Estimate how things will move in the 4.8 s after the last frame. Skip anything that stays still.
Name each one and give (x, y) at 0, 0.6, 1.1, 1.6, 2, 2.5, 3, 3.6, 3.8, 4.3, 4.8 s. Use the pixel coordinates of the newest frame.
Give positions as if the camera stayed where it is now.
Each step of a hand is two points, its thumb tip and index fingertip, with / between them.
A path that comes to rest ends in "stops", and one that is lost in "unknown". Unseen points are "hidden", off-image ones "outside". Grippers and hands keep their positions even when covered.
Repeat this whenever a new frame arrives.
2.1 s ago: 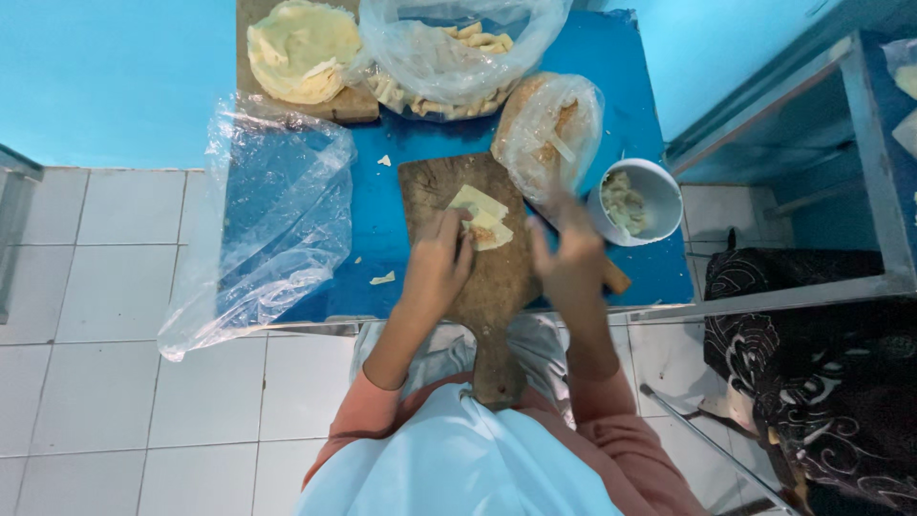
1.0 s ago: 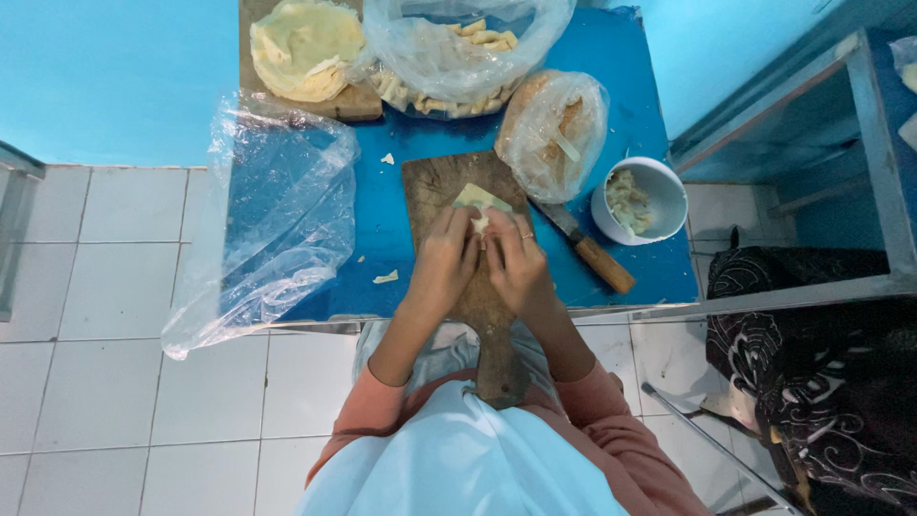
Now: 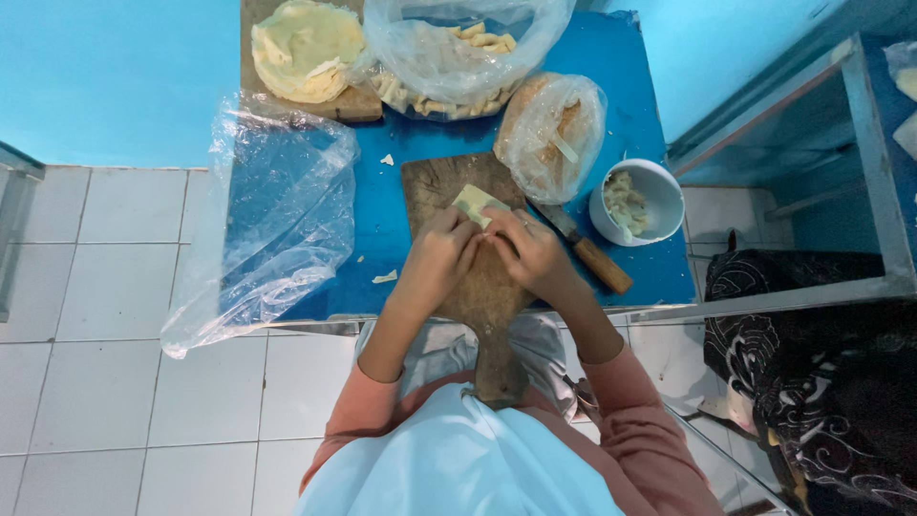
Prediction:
small pale yellow pastry wrapper piece: (479, 222) (479, 214) (474, 209) (474, 210) (472, 205) (469, 193) (490, 211) hidden hidden hidden hidden
white plastic spoon: (565, 149) (565, 149) (565, 149) (565, 149) (565, 149) (565, 149) (565, 149) (561, 145) (560, 144) (559, 141) (571, 114)
left hand: (478, 241)/(475, 232) (466, 228)/(466, 222) (471, 234)/(470, 222) (467, 221)/(467, 215) (469, 218)/(464, 209) (457, 197)/(456, 176) (483, 216)/(461, 163) (465, 197)/(452, 174) (466, 218)/(444, 194) stops
right hand: (492, 239)/(489, 212) (491, 228)/(479, 194) (484, 232)/(470, 195) (489, 219)/(475, 193) (483, 215)/(472, 188) (481, 205)/(475, 177) (495, 208)/(493, 155) (559, 128)/(578, 71) (562, 166)/(572, 132) (579, 138)/(573, 99) (593, 89)/(595, 52)

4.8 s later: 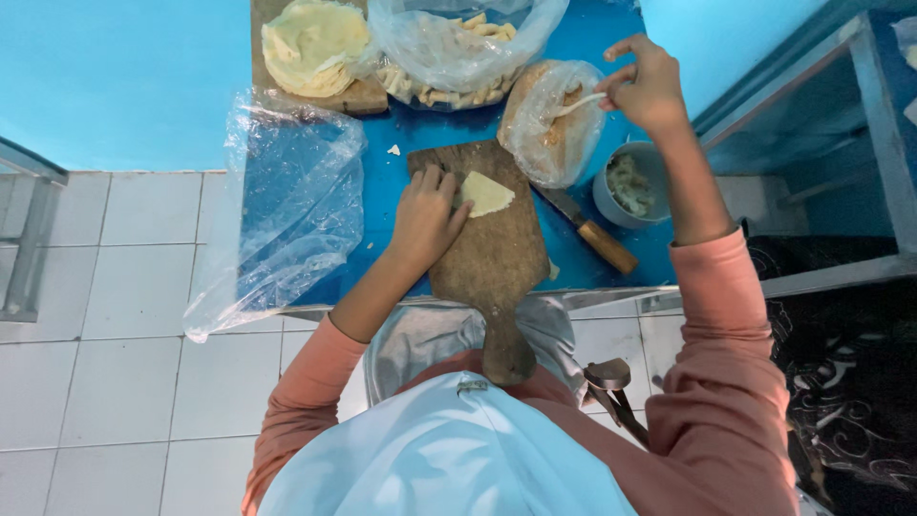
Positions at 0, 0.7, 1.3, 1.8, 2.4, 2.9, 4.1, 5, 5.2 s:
small pale yellow pastry wrapper piece: (487, 193) (486, 195) (482, 207) (472, 209) (475, 208) (464, 234) stops
white plastic spoon: (576, 105) (573, 98) (602, 108) (576, 93) (595, 112) (519, 214) (484, 236) (592, 127) (581, 129)
left hand: (471, 204)/(457, 186) (472, 192)/(466, 169) (466, 215)/(464, 187) (449, 215)/(443, 192) (457, 207)/(454, 182) (443, 238)/(426, 205) (440, 237)/(423, 205) (445, 239)/(447, 227) (450, 240)/(449, 226)
right hand: (597, 79)/(598, 42) (579, 84)/(589, 51) (638, 94)/(666, 73) (577, 91)/(585, 66) (636, 101)/(657, 80) (573, 212)/(589, 188) (527, 260)/(525, 258) (619, 136)/(640, 110) (540, 171)/(557, 131)

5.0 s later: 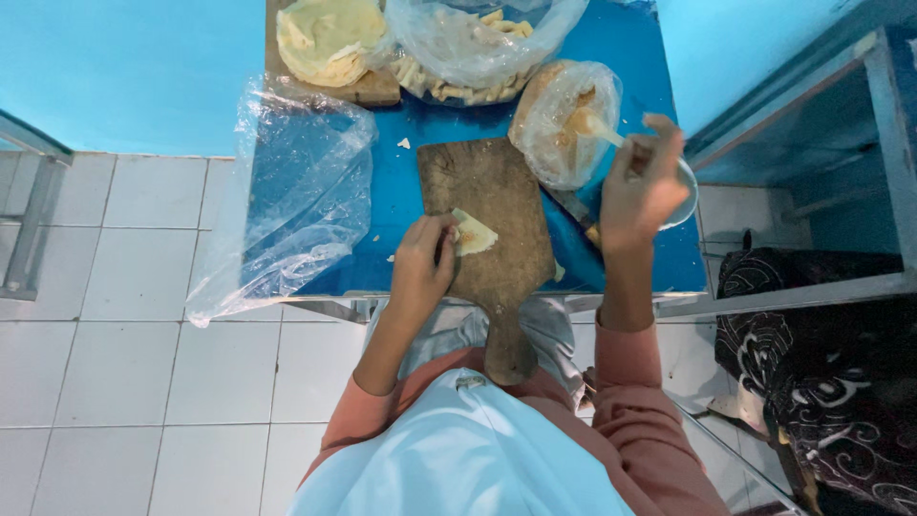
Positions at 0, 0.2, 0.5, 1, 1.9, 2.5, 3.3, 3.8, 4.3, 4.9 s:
white plastic spoon: (602, 130) (591, 132) (573, 135) stops
left hand: (448, 236)/(452, 224) (453, 237)/(453, 223) (454, 238)/(450, 225) (458, 238)/(459, 231) (457, 245)/(463, 233) (450, 247)/(450, 232) (458, 249)/(454, 225) (469, 266)/(467, 260) (465, 269)/(459, 262) (463, 269)/(458, 262)
right hand: (628, 141)/(650, 116) (547, 172)/(566, 133) (484, 238)/(489, 201) (482, 239)/(492, 192) (483, 250)/(480, 219) (473, 263)/(473, 233) (470, 264)/(473, 242) (487, 265)/(490, 240) stops

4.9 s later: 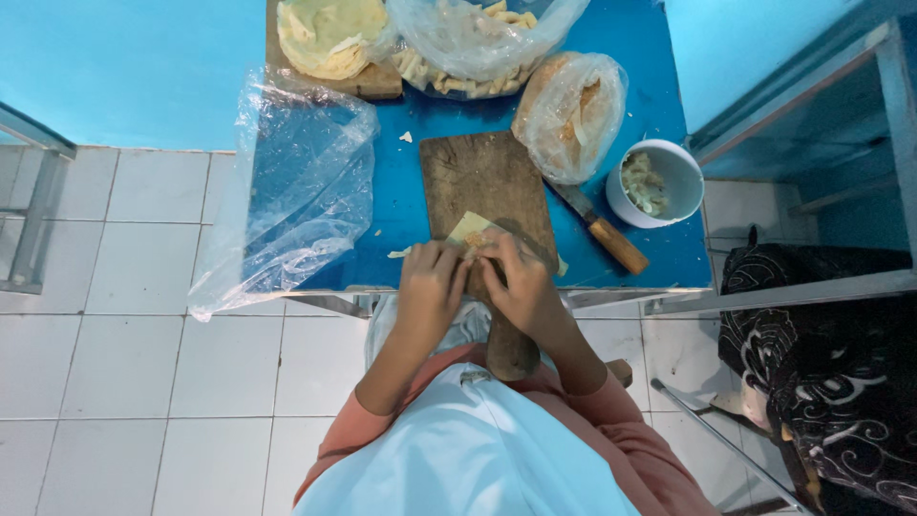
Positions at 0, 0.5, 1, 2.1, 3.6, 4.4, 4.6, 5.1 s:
left hand: (465, 264)/(461, 257) (465, 262)/(461, 256) (461, 267)/(461, 256) (442, 252)/(440, 250) (455, 265)/(451, 262) (450, 260)/(430, 241) (438, 248)/(426, 250) (451, 262)/(443, 260)
right hand: (486, 262)/(488, 234) (479, 263)/(483, 234) (481, 269)/(486, 252) (472, 276)/(472, 251) (475, 278)/(474, 260) (508, 246)/(519, 224) (499, 246)/(511, 220) (505, 243)/(511, 215)

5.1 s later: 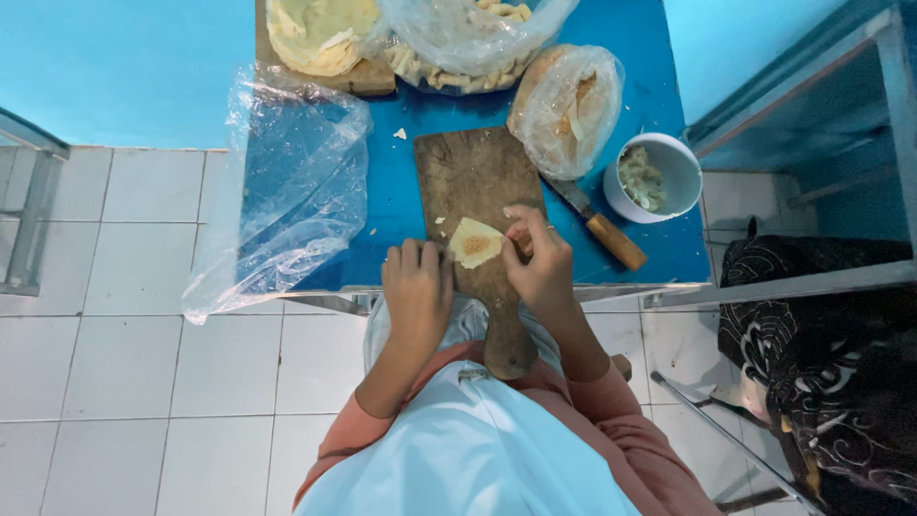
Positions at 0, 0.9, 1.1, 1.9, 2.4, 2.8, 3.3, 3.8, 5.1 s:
left hand: (449, 258)/(441, 256) (452, 256)/(444, 259) (448, 262)/(444, 255) (473, 255)/(473, 243) (472, 258)/(472, 250) (476, 278)/(473, 254) (471, 252)/(467, 244) (473, 261)/(469, 248) (462, 241)/(462, 232)
right hand: (503, 239)/(509, 211) (499, 250)/(516, 205) (499, 249)/(520, 206) (494, 248)/(510, 216) (490, 265)/(502, 223) (494, 254)/(497, 234) (491, 250)/(488, 212) (488, 259)/(482, 222) (478, 236)/(468, 207)

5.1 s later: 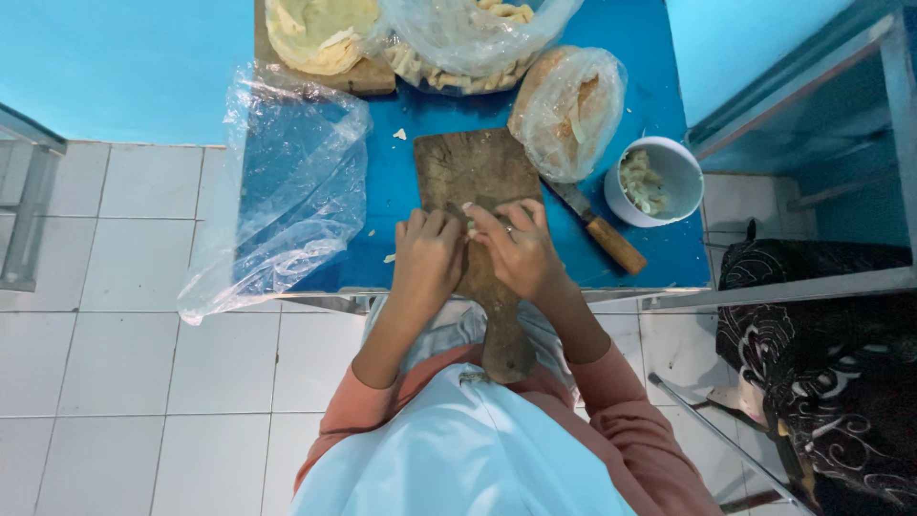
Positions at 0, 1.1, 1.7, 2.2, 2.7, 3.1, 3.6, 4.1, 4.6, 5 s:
small pale yellow pastry wrapper piece: (470, 229) (504, 131) hidden hidden hidden hidden hidden hidden hidden hidden
stack of round yellow pastry wrappers: (321, 29) (321, 29) (332, 9) (342, 15) (354, 22) (494, 195) (487, 259) (487, 260) (476, 257) (477, 252)
left hand: (461, 241)/(461, 233) (463, 221)/(435, 181) (371, 38)/outside unknown
right hand: (478, 236)/(468, 207) (518, 130)/(514, 68) (550, 225)/(558, 178) (610, 271)/(625, 227) (591, 260)/(600, 232) (559, 264)/(588, 206) (519, 287)/(526, 205) (488, 334)/(475, 260) (480, 308)/(463, 270) (490, 294)/(499, 267)

